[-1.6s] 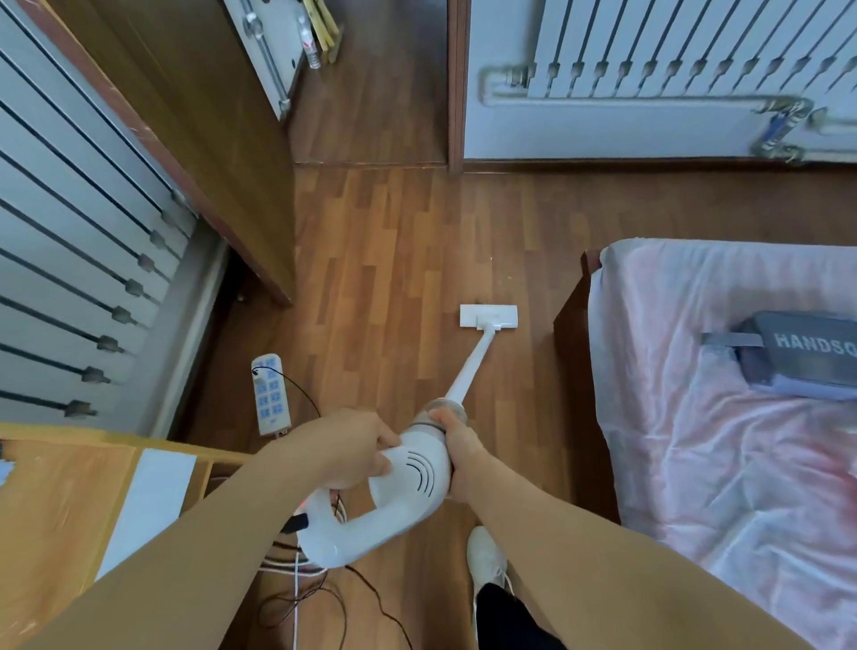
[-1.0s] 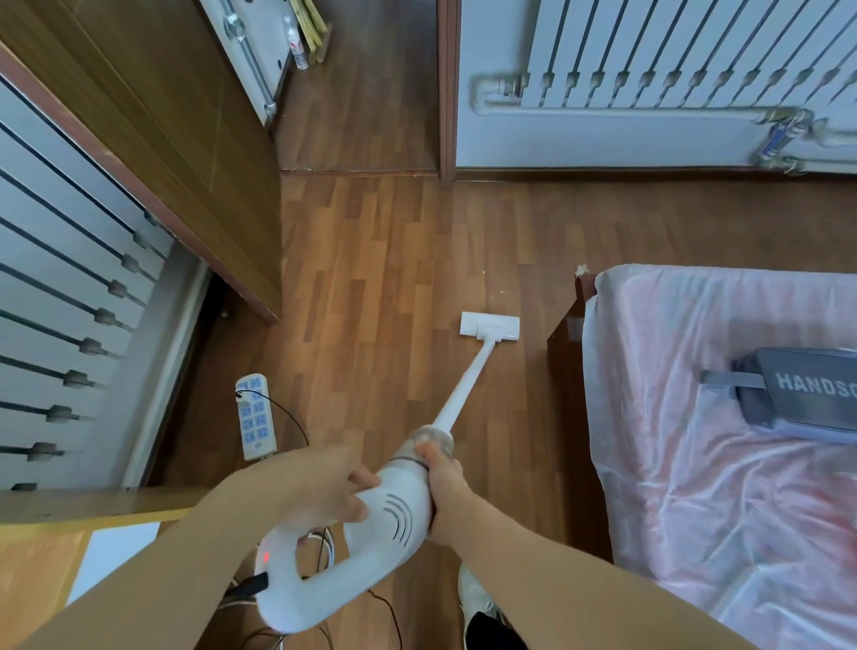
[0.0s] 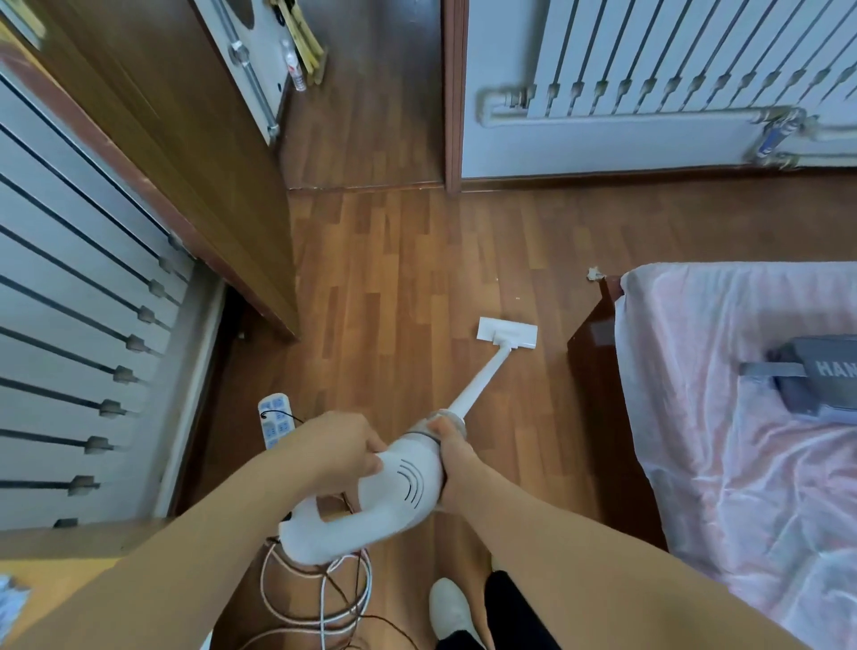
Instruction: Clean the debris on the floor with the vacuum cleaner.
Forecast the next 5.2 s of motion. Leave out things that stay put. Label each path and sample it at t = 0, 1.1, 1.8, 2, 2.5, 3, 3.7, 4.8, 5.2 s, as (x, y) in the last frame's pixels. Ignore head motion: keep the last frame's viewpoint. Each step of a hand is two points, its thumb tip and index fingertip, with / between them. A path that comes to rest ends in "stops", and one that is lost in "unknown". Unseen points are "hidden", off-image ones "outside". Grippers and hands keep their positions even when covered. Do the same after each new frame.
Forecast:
white stick vacuum cleaner: (415, 458) (471, 322) (346, 438) (315, 468) (301, 499) (327, 342) (351, 267) (375, 219) (407, 170)
left hand: (382, 458)/(391, 464) (451, 304)/(449, 316) (310, 443)/(312, 454) (275, 477)/(285, 473) (250, 512)/(265, 498) (295, 335)/(300, 335) (319, 255)/(321, 260) (345, 188)/(352, 201) (383, 141)/(376, 150)
right hand: (424, 419)/(430, 443) (469, 299)/(466, 326) (339, 400)/(361, 414) (304, 434)/(333, 441) (291, 461)/(319, 469) (313, 322)/(336, 337) (342, 244)/(359, 267) (382, 206)/(388, 234) (412, 162)/(415, 188)

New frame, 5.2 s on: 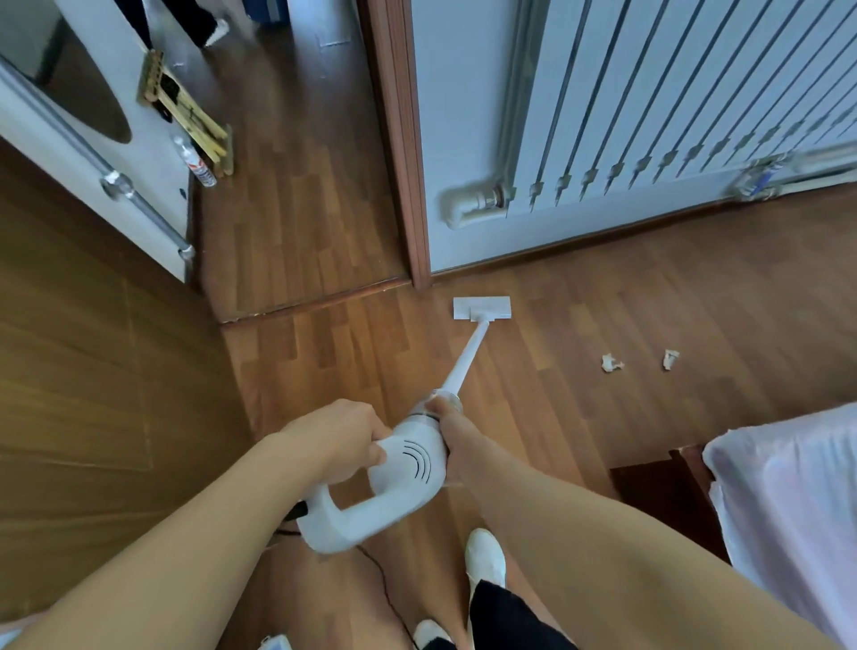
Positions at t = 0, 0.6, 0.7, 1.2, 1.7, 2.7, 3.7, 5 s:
white stick vacuum cleaner: (419, 441) (389, 426) (389, 429) (463, 419) (518, 395) (496, 395) (530, 360) (538, 349)
left hand: (382, 447)/(373, 456) (338, 402)/(369, 396) (342, 401)/(375, 390) (424, 393)/(429, 385) (492, 358)/(491, 362) (475, 361)/(467, 370) (514, 328)/(517, 336) (512, 304)/(503, 303)
right hand: (416, 406)/(421, 419) (407, 394)/(410, 417) (412, 397)/(414, 423) (481, 391)/(475, 414) (535, 376)/(523, 395) (515, 364)/(501, 401) (546, 334)/(540, 367) (556, 331)/(549, 368)

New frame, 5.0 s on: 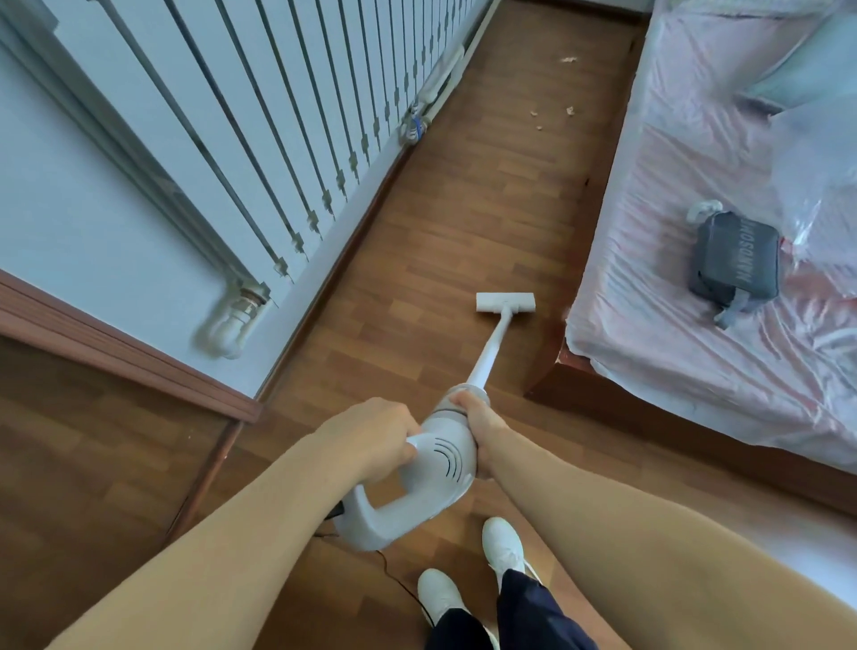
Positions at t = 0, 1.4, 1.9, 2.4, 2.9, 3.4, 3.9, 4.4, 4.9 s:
white stick vacuum cleaner: (449, 437) (300, 524) (330, 434) (415, 293) (436, 239) (450, 176) (484, 140) (506, 129) (522, 124)
left hand: (405, 445)/(399, 457) (244, 527)/(274, 496) unknown
right hand: (438, 397)/(455, 418) (305, 465)/(333, 490) (317, 387)/(346, 406) (406, 271)/(425, 294) (430, 224)/(436, 260) (446, 169)/(449, 203) (482, 133)/(485, 167) (502, 123)/(504, 154) (521, 125)/(522, 155)

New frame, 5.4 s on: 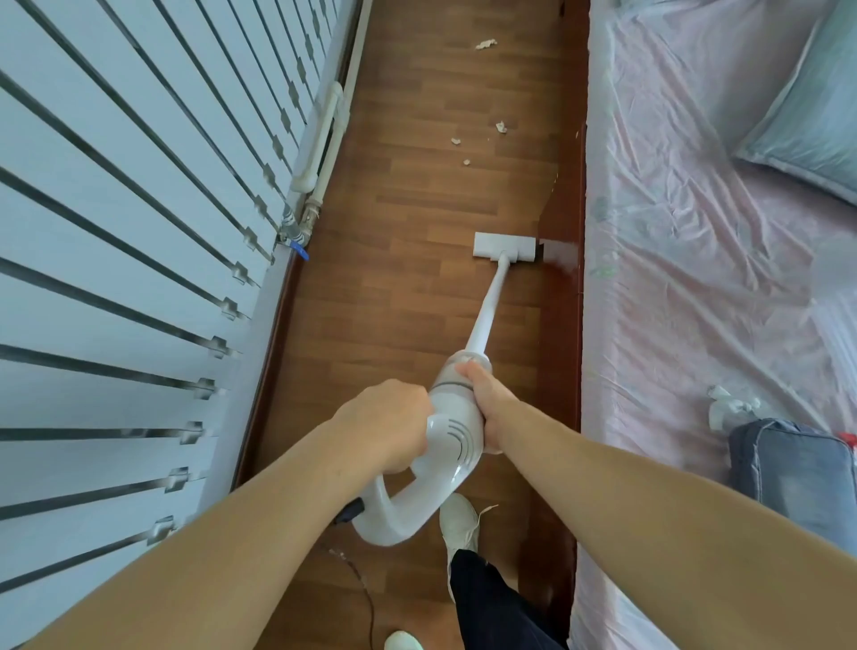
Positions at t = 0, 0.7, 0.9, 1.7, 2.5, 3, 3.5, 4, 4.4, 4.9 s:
white stick vacuum cleaner: (455, 414) (390, 435) (361, 411) (395, 264) (446, 185) (474, 192) (486, 152) (489, 118) (493, 118) (505, 113)
left hand: (415, 428)/(421, 426) (350, 456)/(362, 434) (318, 433)/(334, 404) (353, 251)/(360, 260) (417, 163)/(423, 172) (451, 171)/(452, 173) (467, 120)/(467, 133) (469, 81)/(473, 95) (475, 87)/(479, 100) (488, 83)/(487, 95)
right hand: (448, 368)/(460, 388) (383, 385)/(410, 394) (349, 367)/(377, 376) (395, 235)/(410, 264) (444, 171)/(458, 194) (471, 179)/(480, 206) (478, 141)/(484, 174) (483, 112)/(491, 138) (490, 112)/(497, 135) (496, 102)/(502, 131)

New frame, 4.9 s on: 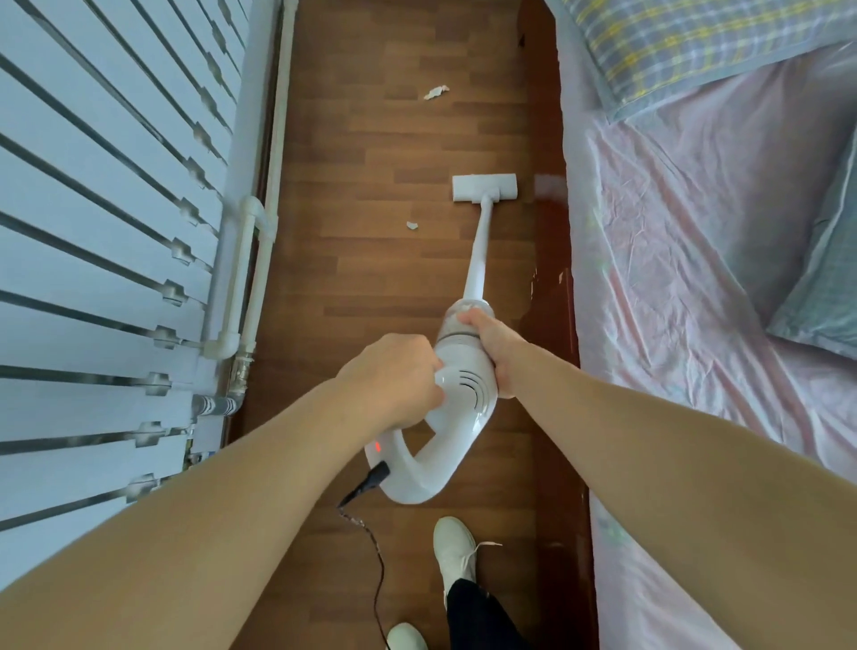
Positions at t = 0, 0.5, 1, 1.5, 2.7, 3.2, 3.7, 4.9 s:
white stick vacuum cleaner: (465, 365) (450, 428) (343, 494) (316, 464) (410, 207) (410, 190) (380, 177) (405, 91)
left hand: (433, 386)/(434, 382) (401, 455)/(411, 453) (271, 547)/(275, 544) (244, 501)/(268, 459) (371, 184)/(375, 192) (364, 160)/(371, 177) (342, 145)/(351, 154) (376, 43)/(381, 59)
right hand: (451, 321)/(464, 335) (450, 372)/(463, 377) (343, 421)/(368, 414) (316, 398)/(350, 391) (398, 183)/(418, 207) (406, 168)/(425, 191) (379, 159)/(401, 183) (400, 79)/(418, 104)

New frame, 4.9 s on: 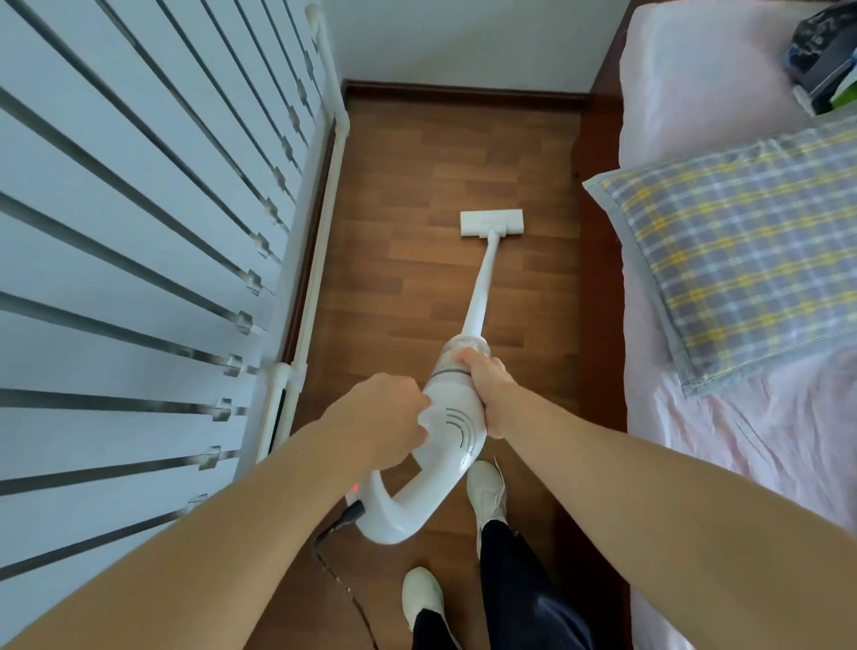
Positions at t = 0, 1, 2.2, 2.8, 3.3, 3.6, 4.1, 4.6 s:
white stick vacuum cleaner: (454, 401) (489, 386) (464, 321) (367, 362) (398, 214) (412, 175) (479, 162) (532, 181)
left hand: (427, 415)/(430, 399) (461, 401)/(459, 395) (447, 310)/(449, 296) (330, 360)/(340, 342) (377, 202)/(377, 203) (394, 160)/(394, 154) (468, 137)/(467, 144) (515, 155)/(514, 167)
right hand: (449, 358)/(466, 361) (487, 344)/(499, 353) (460, 282)/(476, 297) (360, 314)/(388, 327) (384, 191)/(407, 210) (398, 152)/(418, 174) (472, 142)/(481, 166) (523, 160)/(525, 189)

